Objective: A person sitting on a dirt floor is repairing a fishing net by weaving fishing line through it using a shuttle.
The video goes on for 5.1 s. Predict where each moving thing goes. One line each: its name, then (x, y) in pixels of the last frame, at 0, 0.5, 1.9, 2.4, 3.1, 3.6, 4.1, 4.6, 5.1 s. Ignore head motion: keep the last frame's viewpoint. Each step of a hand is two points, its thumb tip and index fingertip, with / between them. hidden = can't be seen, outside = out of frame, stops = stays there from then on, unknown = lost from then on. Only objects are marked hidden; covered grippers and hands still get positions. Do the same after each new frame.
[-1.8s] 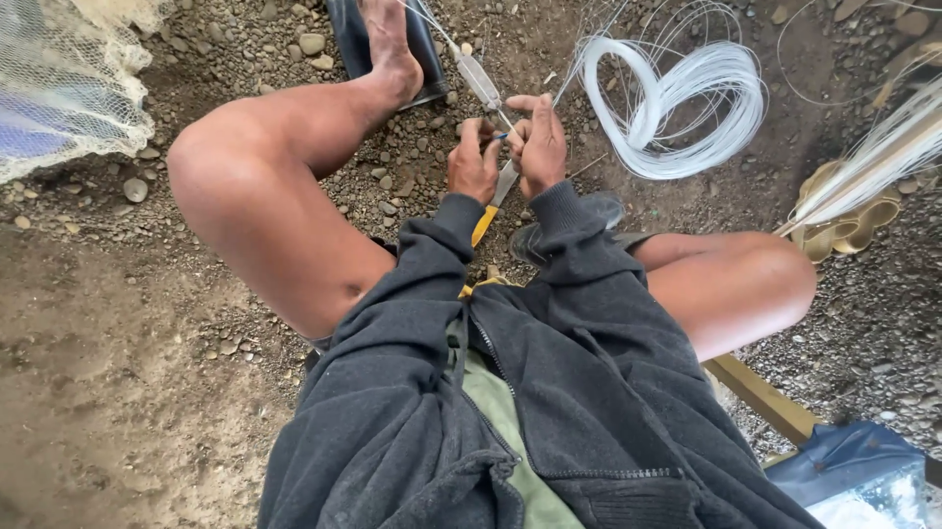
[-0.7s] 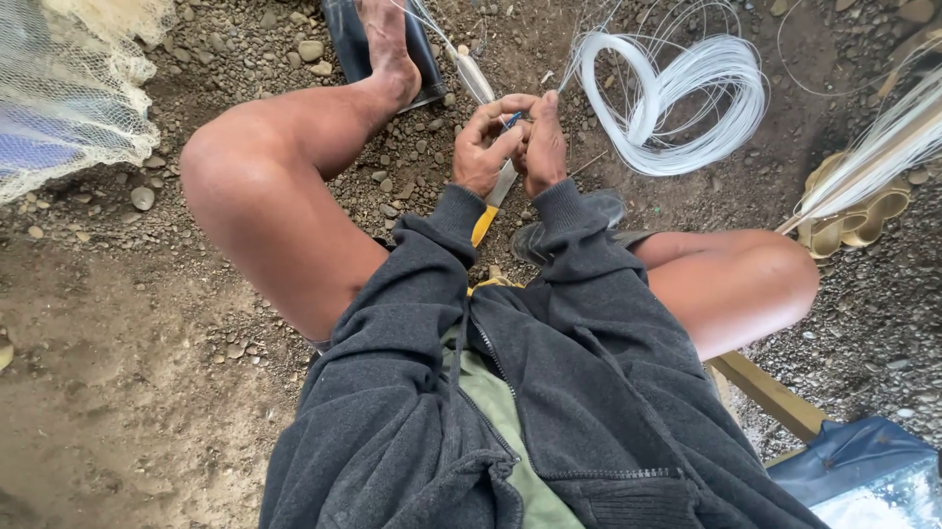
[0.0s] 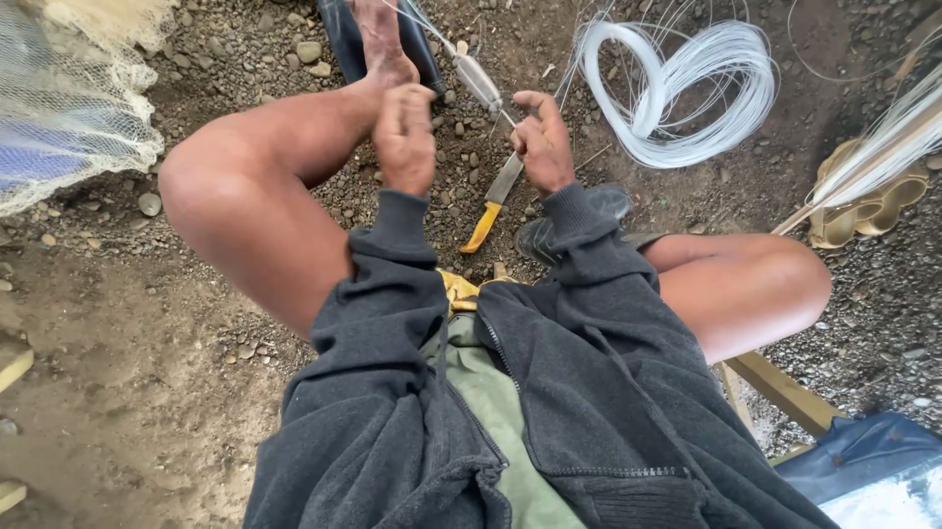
blue netting shuttle: (451, 127) (397, 131) (581, 221) (508, 146) (503, 136) (507, 130) (497, 138) (488, 146) (420, 138)
left hand: (417, 95)/(428, 93) (418, 132)/(418, 140) (587, 224)/(575, 212) (511, 151)/(515, 137) (498, 147)/(476, 123) (447, 128)/(451, 106) (502, 130)/(502, 120) (465, 128)/(472, 126) (373, 102)/(376, 87)
right hand: (521, 127)/(512, 95) (532, 131)/(520, 111) (512, 129)/(510, 121) (551, 110)/(517, 108) (531, 121)/(503, 115) (513, 126)/(496, 125) (505, 130)/(492, 125) (532, 118)/(508, 108) (552, 117)/(520, 115)

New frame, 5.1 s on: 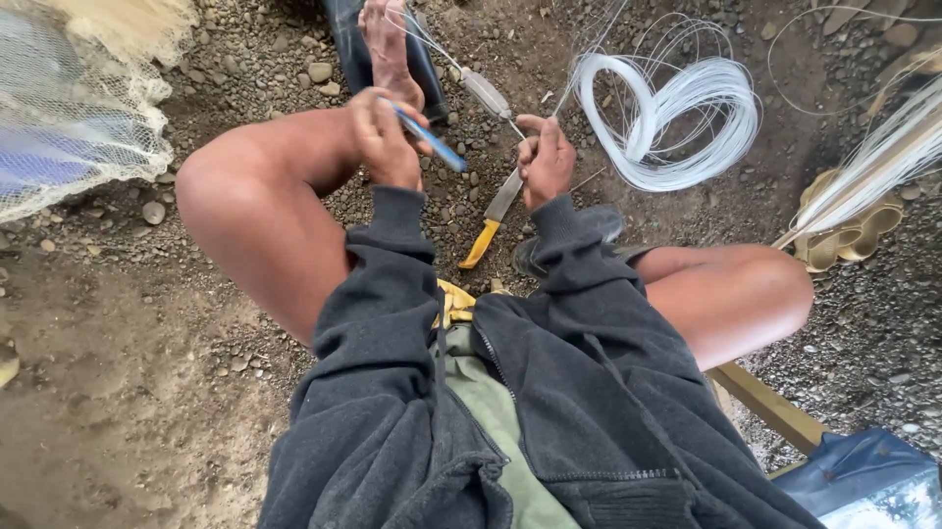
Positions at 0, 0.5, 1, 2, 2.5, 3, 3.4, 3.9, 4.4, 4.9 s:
blue netting shuttle: (424, 135) (503, 138) (498, 133) (387, 132) (390, 119) (457, 190) (508, 154) (498, 144) stops
gray net sinker on line: (486, 96) (481, 99) (472, 97) (485, 105) (494, 116) (491, 113) (480, 112) (473, 106) stops
left hand: (380, 99)/(383, 86) (507, 144)/(490, 128) (496, 132)/(500, 124) (415, 128)/(414, 134) (421, 108)/(413, 114) (456, 156)/(474, 149) (511, 155)/(506, 145) (496, 145)/(497, 133) (491, 161)/(482, 141) (498, 143)/(501, 134)
right hand: (551, 118)/(520, 117) (544, 120)/(514, 115) (522, 121)/(500, 111) (516, 140)/(514, 143) (516, 140)/(515, 136) (546, 134)/(520, 131) (537, 133)/(511, 128) (530, 129)/(506, 122) (533, 130)/(506, 120) (523, 130)/(501, 121)

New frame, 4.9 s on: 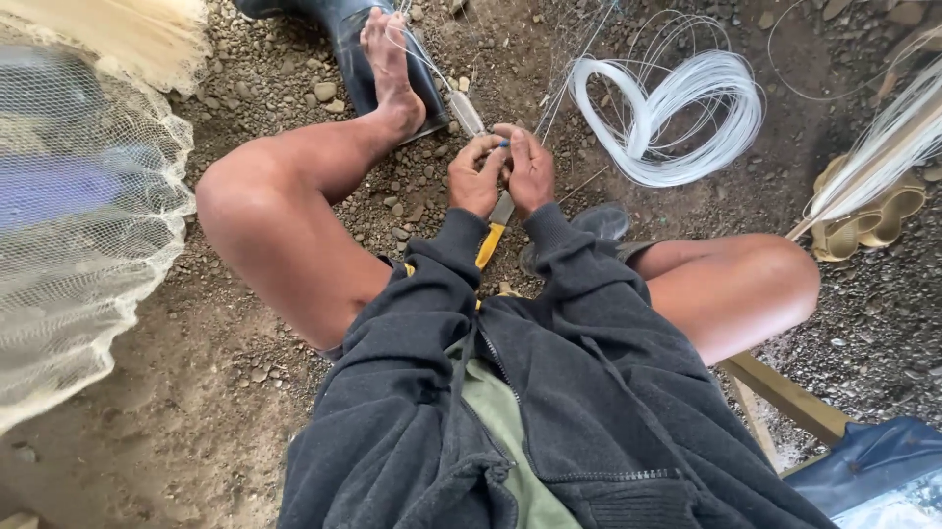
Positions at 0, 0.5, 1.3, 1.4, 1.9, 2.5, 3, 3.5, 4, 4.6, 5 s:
blue netting shuttle: (500, 144) (466, 182) (369, 124) (407, 152) (472, 184) (508, 148) (444, 179) (514, 167) (428, 185) (411, 167) (400, 156)
gray net sinker on line: (467, 115) (488, 116) (479, 116) (489, 136) (497, 111) (474, 116) (480, 122) (480, 126) (487, 132) (490, 127) (481, 143)
left hand: (497, 146)/(498, 136) (477, 177)/(477, 172) (404, 140)/(388, 134) (441, 144)/(425, 145) (479, 162)/(489, 151) (511, 150)/(491, 137) (432, 170)/(439, 163) (516, 177)/(501, 148) (414, 147)/(425, 146) (457, 171)/(453, 174) (413, 151)/(402, 147)
right hand: (520, 131)/(497, 123) (532, 159)/(521, 137) (524, 152)/(523, 150) (514, 156)/(515, 150) (560, 132)/(532, 126) (531, 147)/(503, 139) (532, 147)/(510, 130) (538, 143)/(512, 130) (529, 172)/(525, 138) (524, 165)/(519, 165) (519, 161)/(517, 167)

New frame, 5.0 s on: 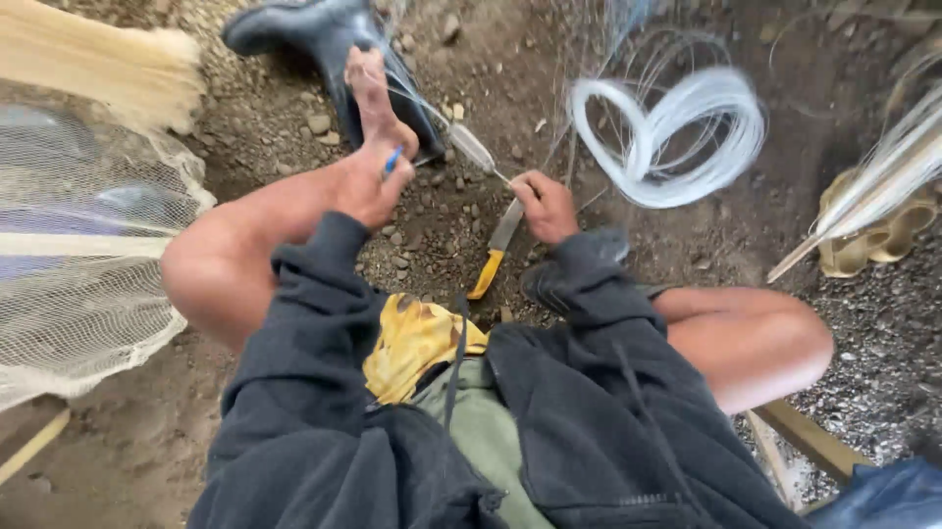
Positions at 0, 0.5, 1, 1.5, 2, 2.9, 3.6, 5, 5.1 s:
blue netting shuttle: (391, 163) (404, 171) (485, 202) (491, 178) (443, 171) (472, 193) (452, 188) (496, 202) (501, 194)
gray net sinker on line: (471, 147) (477, 129) (470, 137) (468, 142) (465, 141) (466, 136) (464, 150) stops
left hand: (404, 158)/(393, 154) (403, 179)/(414, 159) (486, 204)/(489, 189) (501, 180)/(504, 172) (446, 169)/(452, 157) (469, 185)/(469, 161) (461, 193)/(451, 197) (490, 191)/(489, 187) (488, 187)/(491, 188)
right hand: (510, 163)/(508, 169) (519, 178)/(517, 166) (506, 191)/(512, 179) (502, 187)/(507, 171) (503, 184)/(497, 172) (506, 179)/(501, 178) (503, 200)/(514, 213) (521, 166)/(498, 154) (521, 167)/(496, 156)

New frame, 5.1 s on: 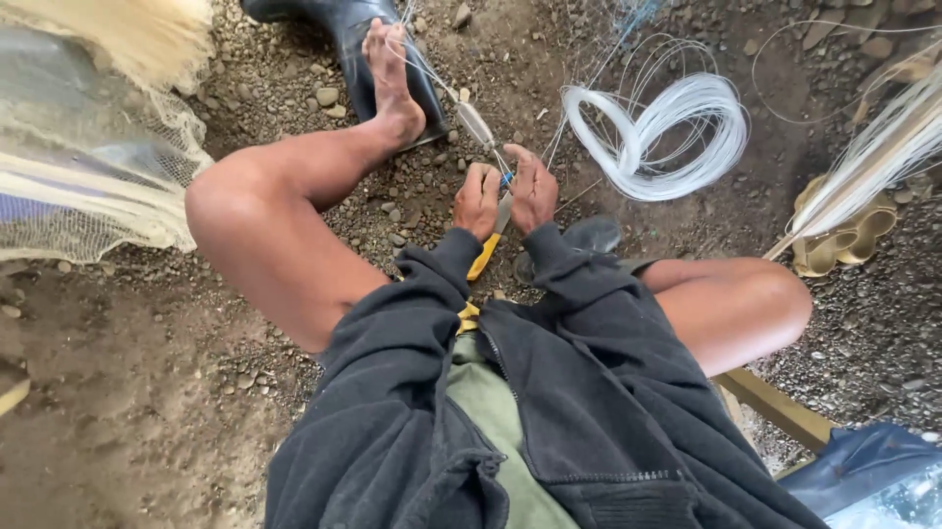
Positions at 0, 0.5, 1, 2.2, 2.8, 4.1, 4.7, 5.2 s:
blue netting shuttle: (503, 179) (457, 173) (499, 170) (461, 180) (465, 162) (441, 175) (459, 154) (459, 154)
yellow-handled knife: (496, 232) (496, 232) (496, 232) (496, 232) (496, 232) (496, 232) (508, 174) (520, 241)
gray net sinker on line: (475, 125) (475, 127) (475, 126) (478, 138) (478, 129) (497, 111) (452, 114) (436, 141)
left hand: (493, 171)/(494, 174) (444, 156)/(452, 155) (501, 182)/(487, 148) (456, 179)/(462, 178) (462, 154)/(456, 154) (435, 140)/(445, 153) (502, 193)/(485, 167) (527, 208)/(525, 197)
right hand: (527, 151)/(503, 139) (529, 151)/(509, 142) (525, 158)/(504, 149) (514, 206)/(513, 207) (521, 195)/(532, 203) (531, 155)/(523, 138) (499, 169)/(487, 146) (487, 175)/(474, 163)

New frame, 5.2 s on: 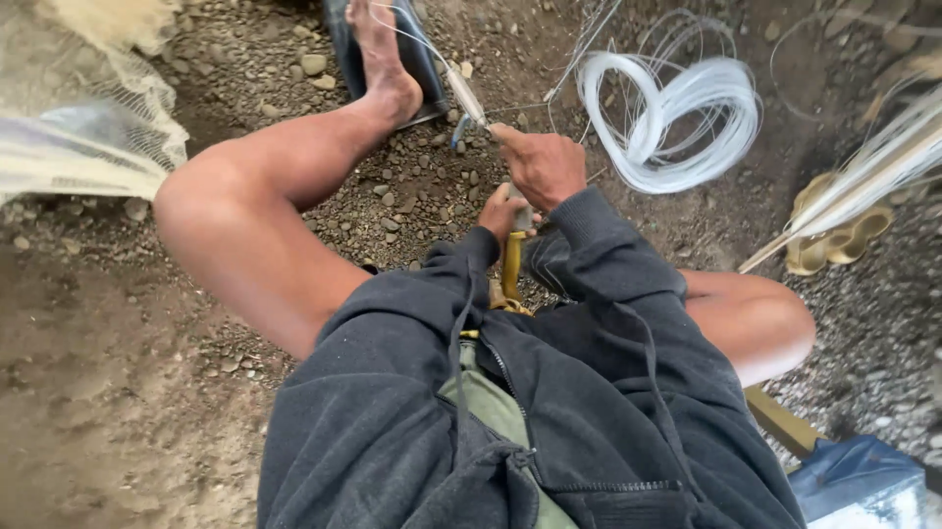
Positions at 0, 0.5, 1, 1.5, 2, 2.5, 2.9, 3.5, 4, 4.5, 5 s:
blue netting shuttle: (459, 132) (459, 132) (459, 132) (459, 132) (459, 132) (459, 132) (459, 132) (459, 132) (487, 111) (486, 128) (485, 111)
yellow-handled knife: (517, 223) (513, 176) (492, 176) (491, 171) (494, 167) (496, 163) (488, 181) (478, 207) (471, 226) stops
gray net sinker on line: (465, 96) (486, 104) (494, 108) (504, 120) (501, 117) (504, 115) (517, 101) (499, 105) (455, 98) (459, 83) (523, 83)
left hand: (525, 196)/(524, 186) (509, 145)/(510, 128) (513, 141)/(511, 154) (494, 137)/(506, 151) (494, 134)/(508, 149) (496, 131)/(510, 147) (486, 135)/(504, 162) (474, 119)/(487, 131) (422, 67)/(434, 72) (422, 76)/(428, 69) (461, 21)/(474, 28)
right hand: (509, 144)/(497, 128) (513, 154)/(506, 137) (524, 152)/(512, 135) (520, 161)/(509, 142) (523, 161)/(513, 142) (526, 159)/(516, 141) (547, 150)/(537, 134) (524, 170)/(523, 161) (574, 106)/(564, 98) (590, 18)/(585, 25) (672, 127)/(655, 140)

